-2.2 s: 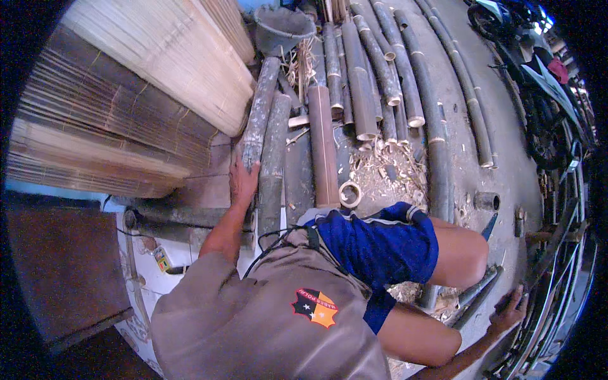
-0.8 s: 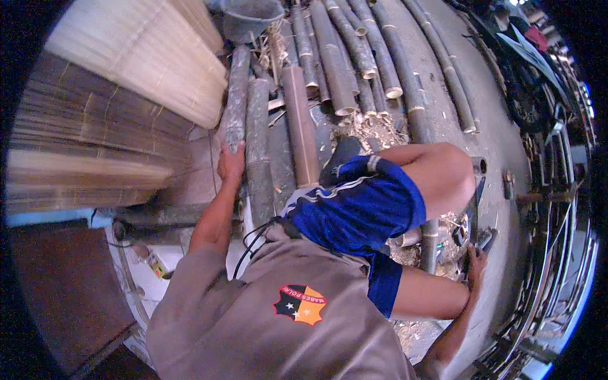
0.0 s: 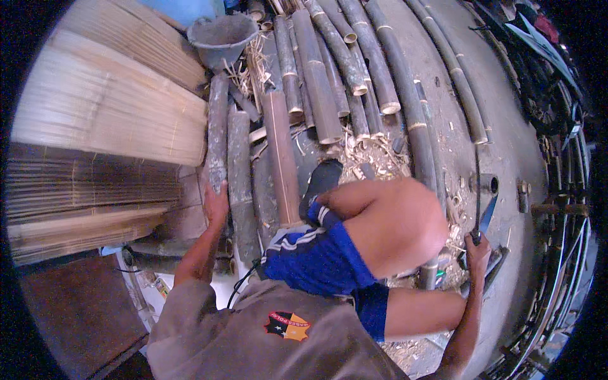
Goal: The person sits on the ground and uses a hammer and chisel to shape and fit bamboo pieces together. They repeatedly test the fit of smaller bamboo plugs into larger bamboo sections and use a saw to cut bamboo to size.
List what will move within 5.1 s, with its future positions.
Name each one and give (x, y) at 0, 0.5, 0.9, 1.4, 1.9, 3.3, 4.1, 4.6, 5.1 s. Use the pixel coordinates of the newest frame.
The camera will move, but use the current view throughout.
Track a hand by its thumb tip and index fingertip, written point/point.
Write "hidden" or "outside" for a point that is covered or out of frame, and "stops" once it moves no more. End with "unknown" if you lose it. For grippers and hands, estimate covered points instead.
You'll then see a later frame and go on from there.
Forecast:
machete with dark handle: (478, 195) (422, 97) (427, 101) (437, 111) (441, 109) (442, 121) (441, 113) (443, 120) (432, 117)
left hand: (226, 182)/(207, 180) (221, 174)/(202, 164) (278, 39)/(275, 33) (270, 16)/(252, 17) (266, 17)/(246, 21) (248, 23)/(239, 26) (273, 31)/(257, 31) (252, 35)/(245, 33) (231, 54)/(228, 53)
right hand: (468, 236)/(472, 236) (419, 125)/(426, 123) (416, 125)/(427, 124) (422, 136)/(437, 138) (425, 132)/(439, 135) (425, 147)/(437, 143) (423, 135)/(437, 138) (429, 152)/(432, 142) (415, 137)/(429, 137)

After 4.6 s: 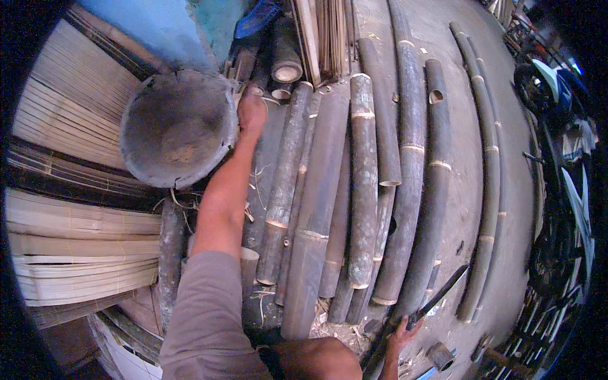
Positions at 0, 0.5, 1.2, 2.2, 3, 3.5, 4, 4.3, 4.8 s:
machete with dark handle: (439, 295) (432, 293) (438, 294) (449, 336) outside (467, 371) outside (458, 368) outside
short bamboo piece: (478, 351) (478, 351) (478, 351) (478, 351) (478, 351) (475, 354) (446, 367) (440, 356) (440, 372)
left hand: (259, 97)/(251, 87) (231, 101)/(229, 98) (236, 79)/(241, 82) (392, 173)/(388, 149) (411, 334)/(425, 316) (406, 335)/(420, 317) (409, 334)/(424, 316) (413, 335)/(428, 317) (414, 336)/(428, 319)
right hand: (404, 323)/(413, 316) (398, 313)/(413, 312) (394, 313)/(402, 313) (404, 341)/(407, 336) outside (450, 371)/(452, 370) outside (435, 367)/(443, 367) outside

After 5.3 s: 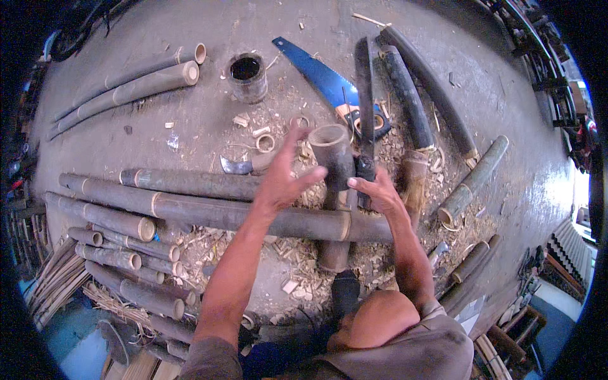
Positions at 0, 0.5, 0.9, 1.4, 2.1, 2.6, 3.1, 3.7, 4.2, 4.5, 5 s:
machete with dark handle: (365, 109) (357, 129) (338, 103) (335, 95) (383, 131) (361, 119) (373, 124) stops
short bamboo piece: (332, 152) (324, 118) (329, 117) (327, 116) (303, 121) (272, 190) (238, 264) (249, 234) (208, 176) (143, 156) (77, 165)
left hand: (317, 164)/(291, 123) (334, 132)/(311, 101) (335, 129)/(317, 100) (321, 120)/(296, 104) (297, 121)/(288, 114) (258, 184)/(256, 171) (219, 266)/(221, 242) (233, 232)/(234, 233) (138, 199)/(129, 201) (125, 206)/(109, 214) (128, 205)/(109, 213)
right hand: (350, 180)/(348, 160) (371, 168)/(378, 166) (353, 155)/(361, 152) (352, 148)/(360, 147) (387, 151)/(396, 143) (360, 176)/(371, 156) (271, 273)/(265, 260) (281, 240)/(280, 205) (217, 188)/(228, 167) (146, 167)/(158, 150) (79, 166)/(73, 148)

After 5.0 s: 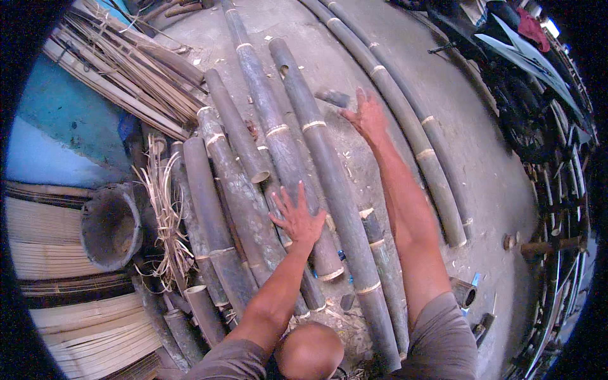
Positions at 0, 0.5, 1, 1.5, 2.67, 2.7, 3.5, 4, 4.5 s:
short bamboo piece: (333, 97) (353, 67) stops
long bamboo pole with a hole: (340, 204) (340, 204) (340, 204) (340, 204) (340, 204) (340, 204) (364, 252) (364, 251) (369, 273)
left hand: (323, 212)/(300, 183) (317, 204)/(297, 179) (367, 295)/(354, 275) (332, 306)/(326, 293) outside outside outside outside (361, 266)/(339, 252)
right hand: (345, 112)/(362, 94) (392, 334)/(409, 308) (384, 367)/(408, 344) (383, 369)/(405, 351) (395, 378)/(415, 363) (396, 377)/(415, 362) (385, 368)/(406, 351) (384, 370)/(406, 351) outside/(403, 369)

